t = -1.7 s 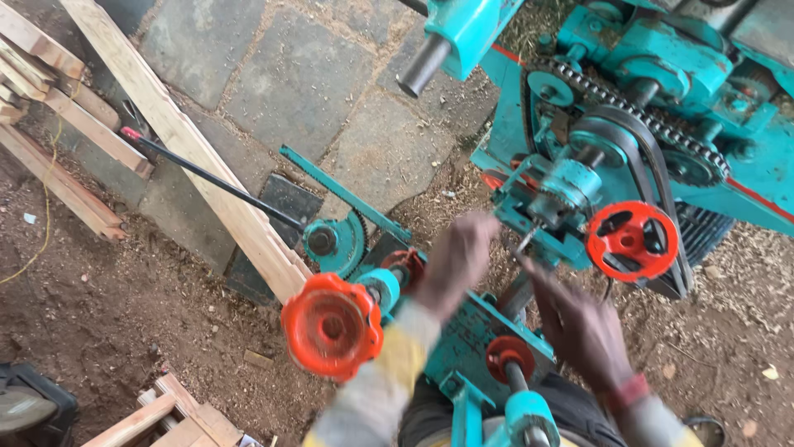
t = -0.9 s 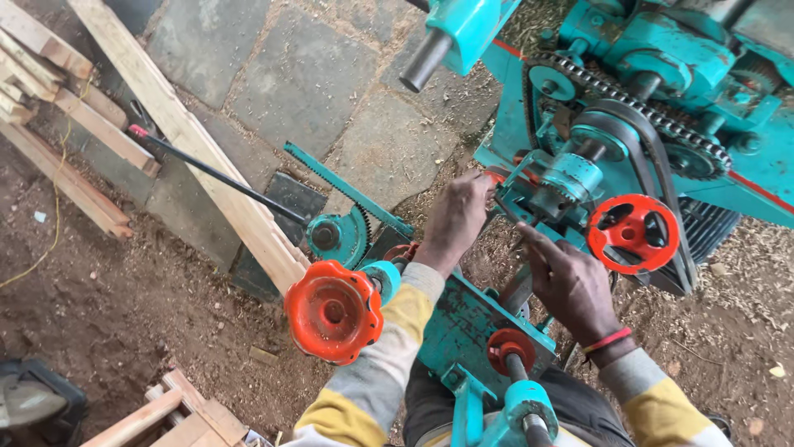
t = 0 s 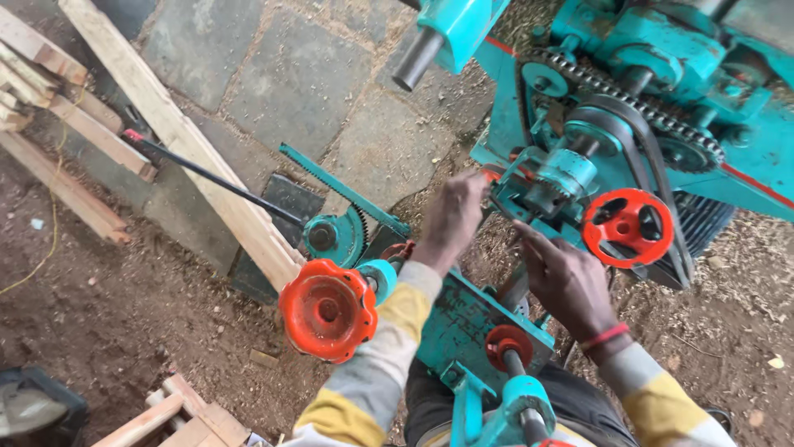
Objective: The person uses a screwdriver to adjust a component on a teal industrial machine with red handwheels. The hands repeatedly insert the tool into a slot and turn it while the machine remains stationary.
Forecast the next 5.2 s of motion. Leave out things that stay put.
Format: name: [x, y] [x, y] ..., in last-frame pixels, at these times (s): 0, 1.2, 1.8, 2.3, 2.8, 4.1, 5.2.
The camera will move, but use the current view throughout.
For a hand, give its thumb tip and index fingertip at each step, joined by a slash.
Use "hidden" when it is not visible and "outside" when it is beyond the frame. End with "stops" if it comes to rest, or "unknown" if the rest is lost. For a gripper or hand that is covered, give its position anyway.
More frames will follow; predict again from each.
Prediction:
thin metal file with blue handle: [512, 221] [527, 285] [517, 246] [520, 245] [525, 241] [524, 259] [522, 243]
left hand: [477, 188]/[479, 197] [493, 256]/[499, 262] [485, 220]/[486, 226] [488, 213]/[490, 218] [492, 206]/[496, 214] [490, 226]/[495, 230] [492, 206]/[495, 219]
right hand: [526, 255]/[518, 227] [545, 321]/[536, 288] [535, 284]/[526, 253] [540, 280]/[531, 250] [543, 274]/[534, 246] [537, 293]/[528, 266] [538, 277]/[530, 248]

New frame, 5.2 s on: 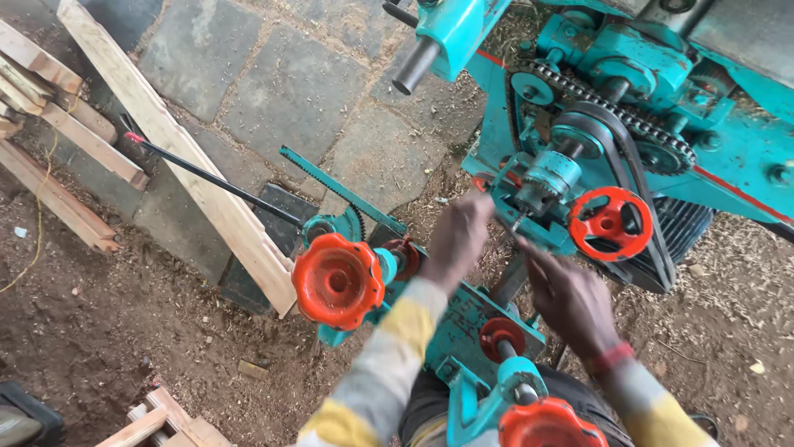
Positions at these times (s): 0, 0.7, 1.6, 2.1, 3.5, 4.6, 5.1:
thin metal file with blue handle: [515, 237] [519, 242] [514, 220] [507, 219] [506, 224] stops
left hand: [485, 203]/[488, 215] [485, 204]/[489, 220] [486, 186]/[486, 196] [480, 185]/[481, 197] [477, 190]/[478, 192] [479, 191]/[478, 204] [473, 190]/[473, 201]
right hand: [530, 269]/[522, 241] [532, 275]/[525, 245] [527, 252]/[519, 228] [521, 253]/[513, 225] [519, 254]/[511, 230] [521, 261]/[515, 236] [513, 255]/[507, 233]

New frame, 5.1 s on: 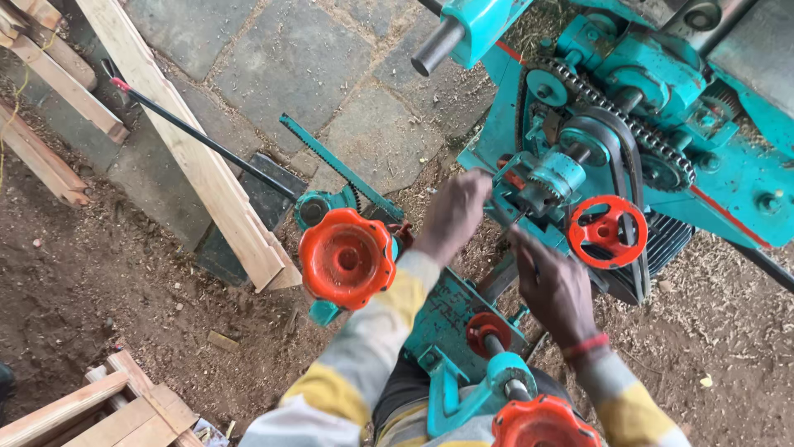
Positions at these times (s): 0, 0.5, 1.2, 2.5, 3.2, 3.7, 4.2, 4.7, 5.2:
thin metal file with blue handle: [509, 223] [507, 224] [515, 273] [510, 222] [516, 275] [517, 272] [537, 268] [531, 262] [532, 256]
left hand: [486, 186]/[484, 197] [484, 185]/[481, 196] [483, 242]/[488, 245] [485, 185]/[484, 193] [485, 242]/[487, 246] [485, 239]/[490, 242] [584, 180]/[550, 155] [577, 193]/[568, 171] [578, 192]/[567, 189]
right hand: [518, 254]/[515, 231] [517, 254]/[513, 230] [526, 306]/[524, 275] [522, 251]/[519, 227] [528, 311]/[525, 281] [527, 305]/[524, 275] [550, 310]/[551, 281] [547, 303]/[544, 274] [548, 300]/[547, 270]

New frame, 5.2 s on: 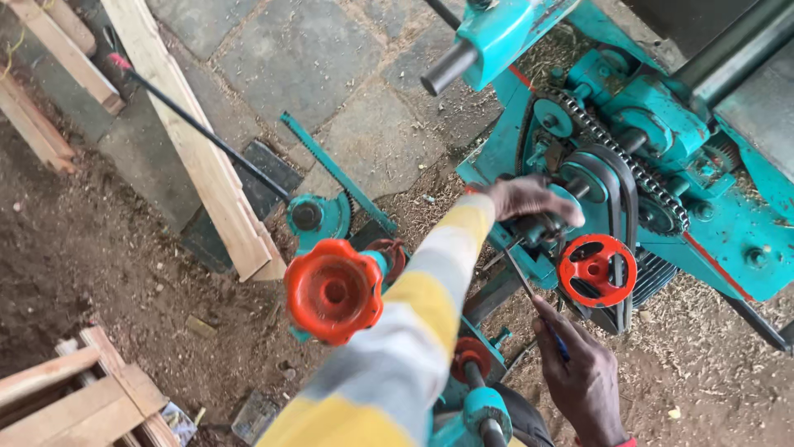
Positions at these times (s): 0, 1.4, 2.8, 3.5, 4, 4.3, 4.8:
thin metal file with blue handle: [525, 284] [513, 289] [531, 300] [521, 284] [521, 281] [518, 285] [510, 263]
left hand: [578, 224]/[566, 217] [578, 209]/[566, 208] [584, 216]/[559, 198] [501, 242]/[501, 236] [502, 244]/[499, 240] [497, 257]/[498, 257] [490, 238]/[492, 232]
right hand: [536, 330]/[538, 301] [524, 331]/[522, 299] [540, 323]/[543, 303] [532, 323]/[531, 294] [537, 310]/[530, 293] [527, 308]/[521, 293] [525, 292]/[521, 284]

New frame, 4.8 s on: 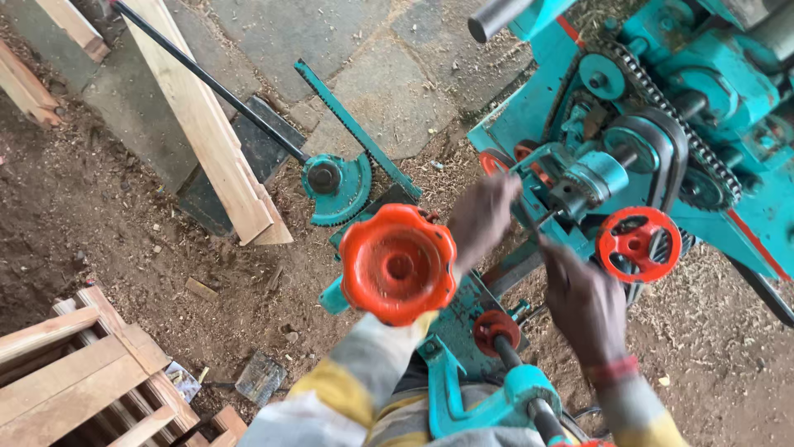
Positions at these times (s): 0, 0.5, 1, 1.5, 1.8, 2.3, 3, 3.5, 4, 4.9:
thin metal file with blue handle: [535, 233] [536, 220] [536, 226] [540, 234] [541, 233] [540, 226] [544, 269] [540, 278] [537, 273] [533, 281]
left hand: [512, 206]/[514, 200] [513, 175]/[517, 177] [514, 187]/[518, 185] [516, 195]/[517, 195] [515, 194]/[515, 198] [519, 182]/[521, 186] [522, 228]/[525, 226] [517, 239]/[519, 238] [512, 231]/[517, 230] [506, 244]/[510, 246]
right hand: [552, 264]/[548, 256] [553, 249]/[547, 237] [552, 257]/[548, 240] [554, 272]/[550, 251] [552, 274]/[548, 251] [554, 259]/[549, 243] [555, 308]/[555, 283] [554, 312]/[551, 287] [548, 300]/[546, 278] [544, 309]/[543, 289]

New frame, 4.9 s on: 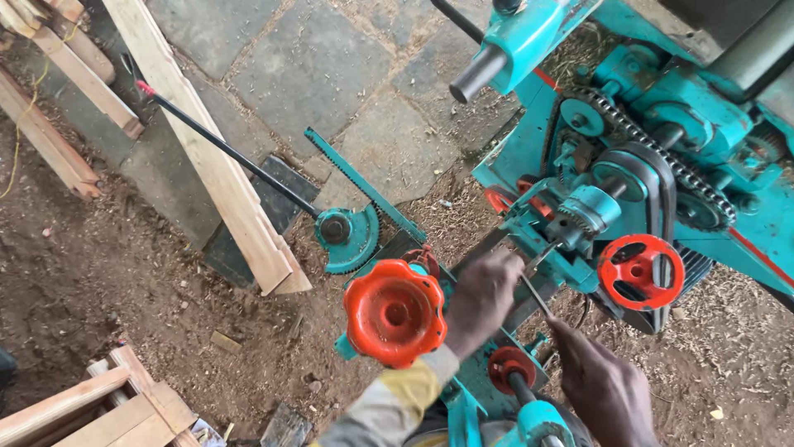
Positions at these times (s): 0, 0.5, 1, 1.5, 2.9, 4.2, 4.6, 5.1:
thin metal file with blue handle: [541, 304] [546, 302] [549, 300] [547, 294] [543, 300] [598, 283] [591, 280] [588, 278]
left hand: [511, 268]/[516, 270] [517, 266]/[522, 263] [517, 261]/[521, 264] [521, 263]/[517, 260] [507, 262]/[519, 252] [529, 254]/[518, 236] [531, 245]/[523, 236] [526, 253]/[514, 247]
right hand: [554, 333]/[551, 311] [561, 330]/[557, 308] [560, 329]/[554, 306] [561, 324]/[554, 304] [557, 324]/[555, 310] [609, 320]/[610, 300] [601, 320]/[601, 299] [599, 315]/[599, 294]

